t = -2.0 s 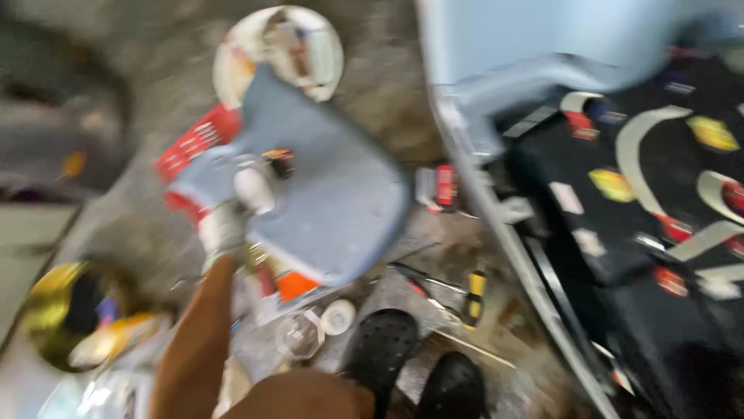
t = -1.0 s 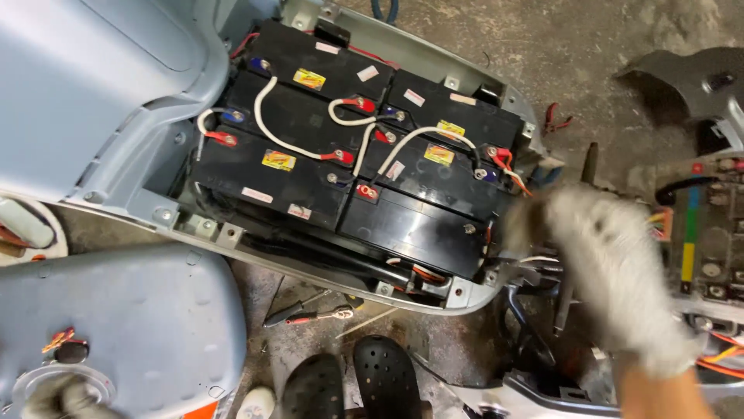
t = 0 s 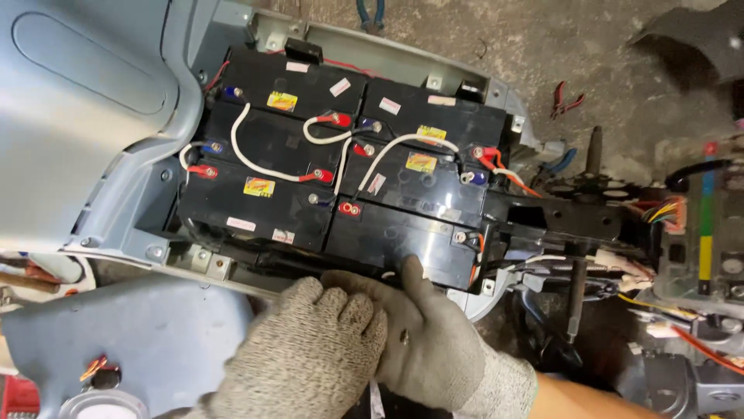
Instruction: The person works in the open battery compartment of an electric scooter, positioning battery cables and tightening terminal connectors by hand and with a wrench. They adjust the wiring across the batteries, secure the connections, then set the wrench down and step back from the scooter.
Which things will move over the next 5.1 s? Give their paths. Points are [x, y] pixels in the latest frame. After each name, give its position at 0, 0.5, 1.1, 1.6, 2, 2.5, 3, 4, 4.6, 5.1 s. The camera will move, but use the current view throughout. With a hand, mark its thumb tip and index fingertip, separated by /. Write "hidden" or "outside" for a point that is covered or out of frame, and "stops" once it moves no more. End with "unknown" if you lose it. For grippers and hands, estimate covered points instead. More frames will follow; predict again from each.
white battery cable with black ends: [412, 137] [412, 137] [412, 137] [412, 137] [412, 137] [412, 137] [393, 142] [407, 138] stops
small terminal bolt: [405, 336] [395, 333] [372, 304] [352, 280] [358, 284] hidden hidden hidden hidden hidden
left hand: [360, 355]/[362, 324] [339, 366]/[349, 332] [337, 326]/[344, 301] [342, 274]/[348, 279] [338, 293]/[342, 268] [325, 242]/[324, 227] [332, 221]/[318, 213] [345, 222]/[337, 210] [330, 223]/[330, 216] [342, 222]/[345, 210]
right hand: [413, 256]/[325, 282] [389, 261]/[319, 289] [382, 269]/[345, 289] [361, 300]/[364, 265] [369, 297]/[369, 279] [376, 237]/[372, 213] [365, 190]/[363, 181] [433, 148]/[443, 125] stops

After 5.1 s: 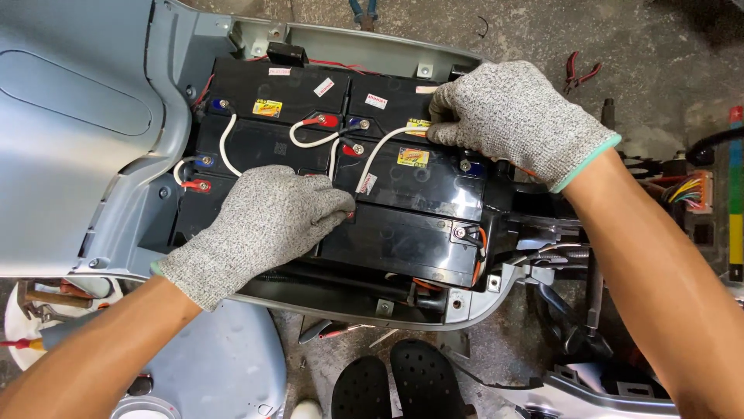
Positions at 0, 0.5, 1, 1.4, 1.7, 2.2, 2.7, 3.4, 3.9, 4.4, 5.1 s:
left hand: [341, 221]/[345, 208] [344, 219]/[340, 207] [345, 222]/[345, 209] [348, 225]/[346, 209] [350, 223]/[339, 209] [345, 226]/[342, 209] [328, 249]/[330, 218] [328, 217]/[321, 191] [343, 215]/[336, 200] [330, 216]/[331, 196] [340, 222]/[315, 222]
right hand: [430, 138]/[442, 116] [429, 139]/[443, 116] [431, 138]/[443, 117] [432, 138]/[445, 120] [430, 139]/[443, 119] [431, 141]/[444, 119] [431, 141]/[443, 118] [426, 139]/[440, 117] [424, 138]/[440, 116] [358, 221]/[342, 184] [384, 185]/[394, 163]

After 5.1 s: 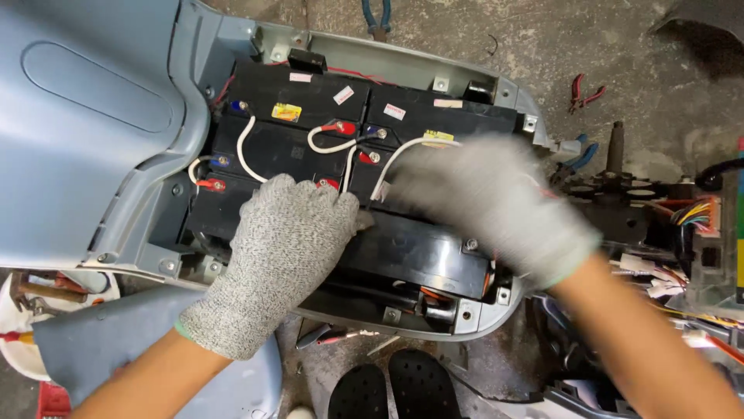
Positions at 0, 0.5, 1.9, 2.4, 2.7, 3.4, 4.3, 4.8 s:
left hand: [356, 226]/[331, 225] [352, 237]/[351, 227] [366, 236]/[365, 225] [341, 239]/[344, 232] [355, 225]/[344, 217] [401, 242]/[407, 234] [467, 176]/[476, 168] [438, 204]/[429, 204]
right hand: [402, 192]/[413, 171] [464, 159]/[476, 143] [462, 150]/[489, 137] [460, 150]/[485, 134] [459, 150]/[486, 135] [532, 99]/[481, 108] [506, 140]/[430, 140] [531, 134]/[436, 140]

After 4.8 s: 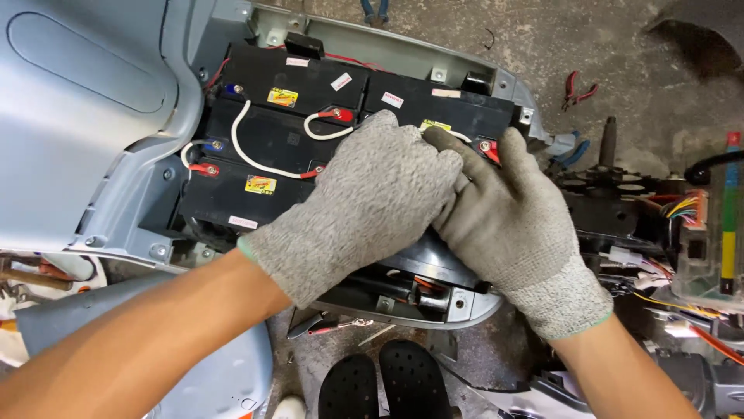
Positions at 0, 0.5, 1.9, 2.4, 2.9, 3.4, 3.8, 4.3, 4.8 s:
left hand: [428, 196]/[419, 196] [470, 165]/[465, 153] [483, 143]/[494, 138] [485, 160]/[490, 149] [486, 157]/[492, 146] [486, 155]/[489, 143] [483, 154]/[489, 140] [466, 152]/[470, 142] [464, 157]/[467, 148]
right hand: [518, 126]/[425, 132] [662, 148]/[596, 127] [484, 198]/[487, 164] [478, 197]/[480, 172] [479, 201]/[481, 175] [458, 192]/[473, 171] [462, 186]/[475, 172] [472, 190]/[476, 170] [468, 190]/[478, 168]

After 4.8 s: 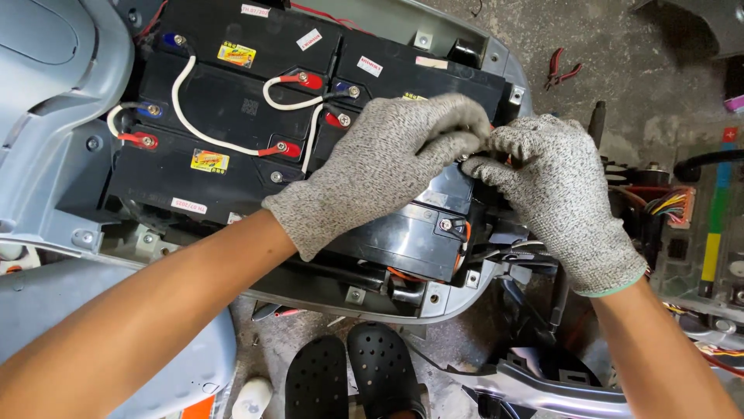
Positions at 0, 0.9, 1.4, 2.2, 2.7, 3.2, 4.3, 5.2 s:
left hand: [471, 138]/[474, 127] [475, 151]/[489, 134] [471, 149]/[481, 136] [459, 144]/[495, 133] [501, 124]/[499, 100] [499, 141]/[504, 123] [489, 153]/[484, 125] [513, 126]/[494, 112]
right hand: [467, 174]/[480, 150] [468, 168]/[481, 138] [469, 170]/[477, 144] [467, 159]/[466, 144] [461, 165]/[482, 133] [477, 165]/[489, 138] [474, 158]/[495, 135] [468, 153]/[490, 137]

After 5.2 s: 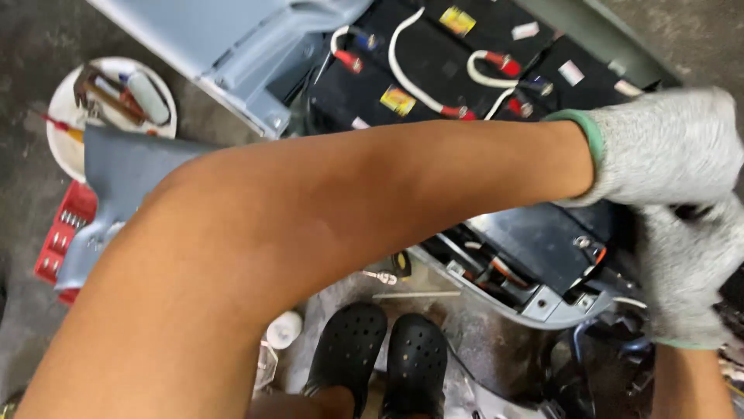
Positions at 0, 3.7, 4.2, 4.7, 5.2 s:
metal socket wrench: hidden [134, 264] [595, 125] [564, 169] [562, 170]
left hand: [684, 184]/[666, 165] [143, 216]/[173, 134] [566, 151]/[576, 107] [534, 186]/[521, 162] [543, 189]/[527, 158]
right hand: [630, 192]/[658, 186] [602, 222]/[605, 178] [486, 268]/[536, 206] [531, 210]/[561, 148] [524, 203]/[547, 148]

